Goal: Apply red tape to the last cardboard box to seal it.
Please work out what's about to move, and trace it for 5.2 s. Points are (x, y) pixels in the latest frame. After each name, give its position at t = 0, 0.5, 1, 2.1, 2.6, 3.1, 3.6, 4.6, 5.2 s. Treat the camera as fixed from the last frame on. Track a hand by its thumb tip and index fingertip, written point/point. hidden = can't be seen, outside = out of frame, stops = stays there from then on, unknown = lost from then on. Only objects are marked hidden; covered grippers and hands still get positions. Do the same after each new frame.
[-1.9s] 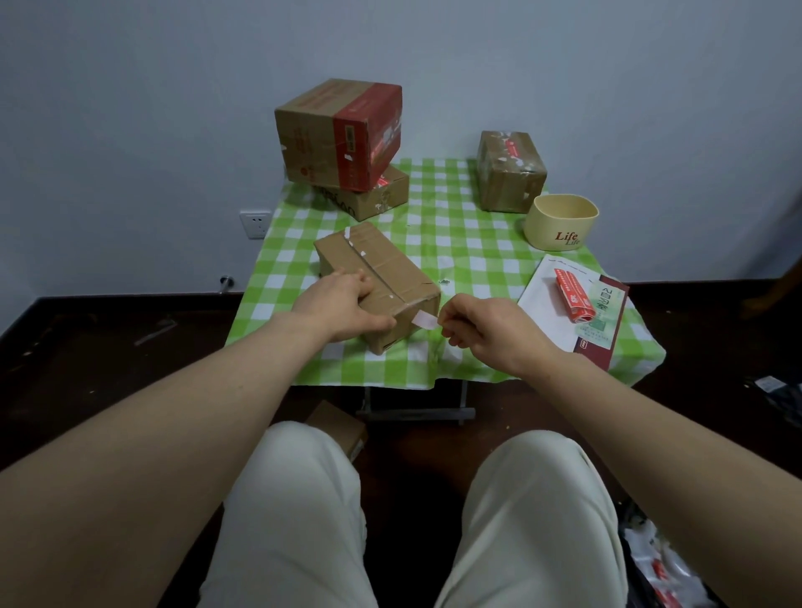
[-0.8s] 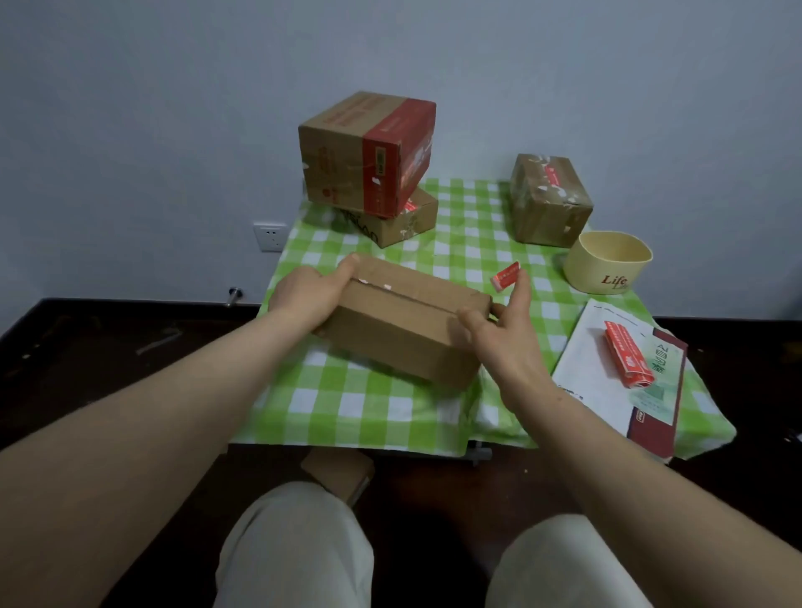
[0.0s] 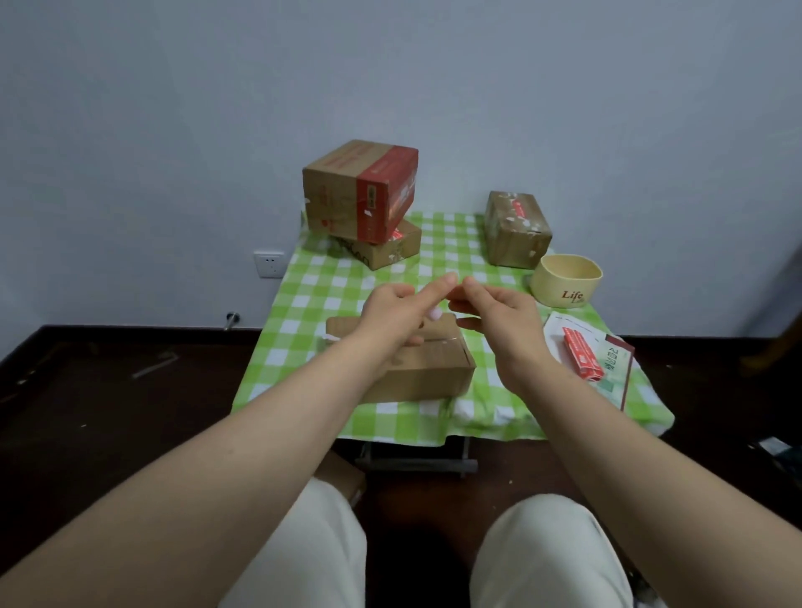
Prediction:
strip of red tape: (453, 300) (441, 310) (440, 313) (430, 338) (432, 338) (433, 339) (428, 340) (417, 341) (417, 341)
left hand: (454, 274)/(430, 295) (418, 325)/(416, 308) (420, 312)/(405, 297) (421, 330)/(400, 314) (420, 332)/(400, 322) (419, 336)/(397, 323) (435, 390)/(431, 327) (402, 384)/(398, 325) (401, 384)/(405, 325)
right hand: (465, 279)/(447, 291) (458, 300)/(468, 302) (462, 312)/(465, 308) (447, 331)/(462, 321) (453, 333)/(463, 322) (454, 343)/(472, 333) (441, 390)/(431, 327) (442, 388)/(434, 327) (422, 387)/(424, 330)

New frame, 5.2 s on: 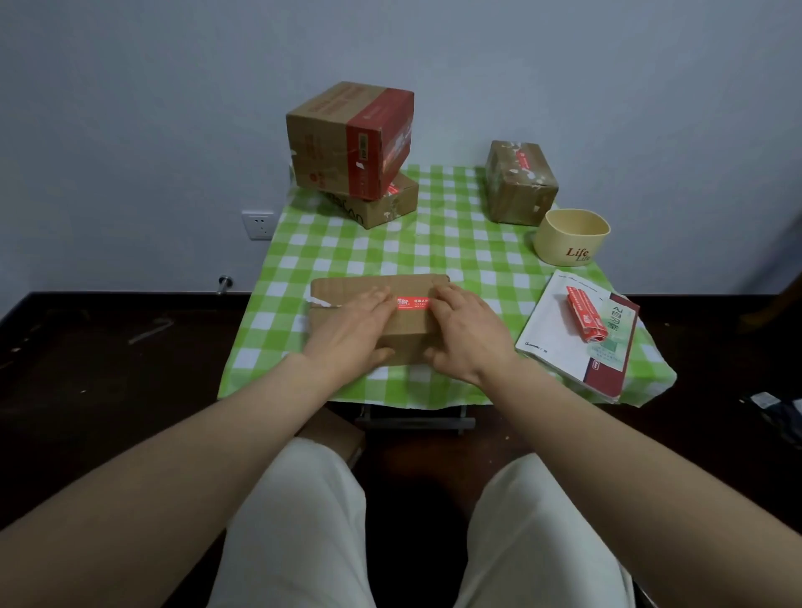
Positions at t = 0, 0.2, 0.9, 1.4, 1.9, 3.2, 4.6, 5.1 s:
small plain brown cardboard box: (380, 317) (380, 317) (380, 317) (391, 314) (427, 293) (409, 229) (412, 240) (386, 274)
strip of red tape: (414, 303) (414, 303) (414, 303) (414, 303) (414, 303) (449, 269) hidden (419, 262)
left hand: (399, 347)/(402, 285) (405, 344)/(408, 292) (416, 341)/(410, 282) (395, 352)/(355, 271) (449, 301)/(435, 250) (388, 252)/(332, 193) (384, 291)/(358, 227) (339, 307)/(352, 231)
right hand: (421, 350)/(423, 290) (421, 351)/(412, 297) (417, 356)/(410, 291) (441, 343)/(451, 284) (512, 305)/(519, 262) (455, 284)/(486, 251) (471, 275)/(437, 228) (445, 263)/(439, 272)

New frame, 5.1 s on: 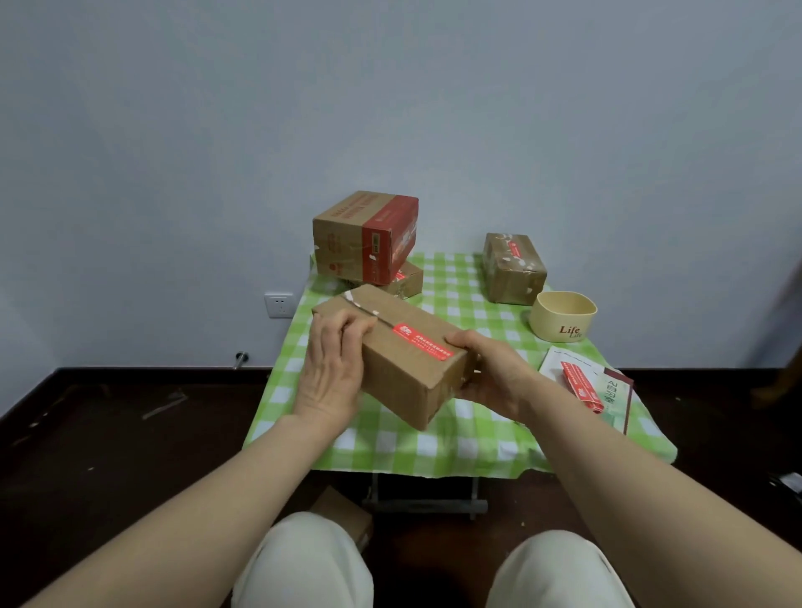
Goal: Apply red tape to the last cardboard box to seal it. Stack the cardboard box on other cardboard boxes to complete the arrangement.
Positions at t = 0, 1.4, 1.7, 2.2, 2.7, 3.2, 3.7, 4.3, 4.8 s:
small plain brown cardboard box: (395, 352) (457, 265) (460, 263) (456, 266) (463, 269) stops
large red and brown cardboard box: (366, 237) (366, 237) (366, 237) (366, 237) (364, 233) (368, 236) (390, 249) (358, 333) (379, 342)
left hand: (352, 382)/(366, 317) (404, 274)/(409, 278) (415, 272)/(419, 274) (404, 274)/(411, 278) (322, 226)/(302, 222) (337, 214)/(322, 218) (328, 220)/(335, 234) (343, 303)/(335, 310) (376, 337)/(364, 335)
right hand: (445, 343)/(440, 351) (462, 301)/(479, 261) (457, 291)/(469, 257) (455, 288)/(451, 264) (400, 222)/(405, 239) (396, 223)/(391, 229) (438, 264)/(422, 267) (428, 362)/(409, 357) (418, 313)/(406, 339)

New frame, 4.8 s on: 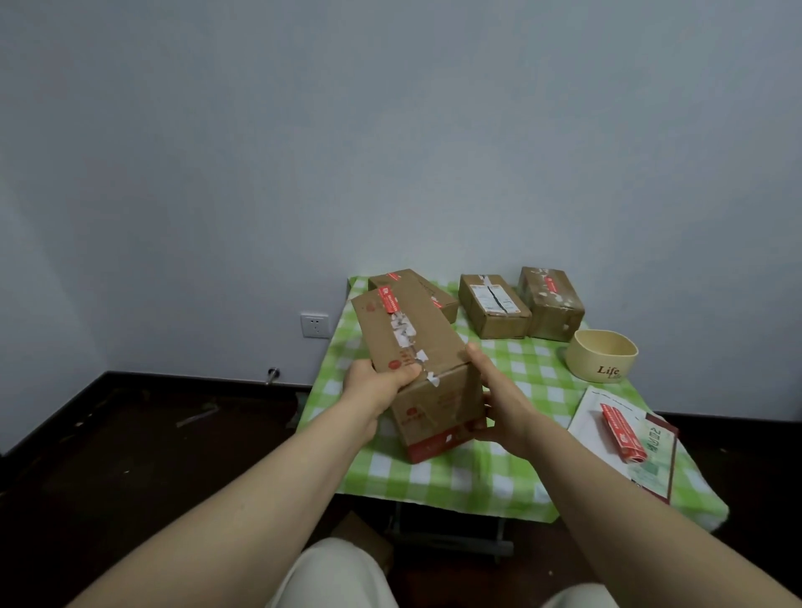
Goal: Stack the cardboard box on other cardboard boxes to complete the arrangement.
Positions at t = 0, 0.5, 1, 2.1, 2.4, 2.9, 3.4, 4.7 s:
large red and brown cardboard box: (420, 372) (429, 369) (425, 375) (426, 368) (424, 324) (455, 309) (440, 258) (432, 262)
left hand: (421, 368)/(407, 366) (376, 331)/(380, 313) (386, 321)/(406, 289) (392, 341)/(415, 369) (404, 318)/(398, 339) (429, 277)/(418, 301) (449, 267)/(403, 256) (395, 261)/(414, 274)
right hand: (463, 348)/(449, 372) (442, 312)/(439, 315) (394, 321)/(401, 311) (429, 339)/(450, 346) (460, 320)/(468, 321) (499, 317)/(476, 320) (488, 289)/(480, 294) (460, 253)/(462, 269)

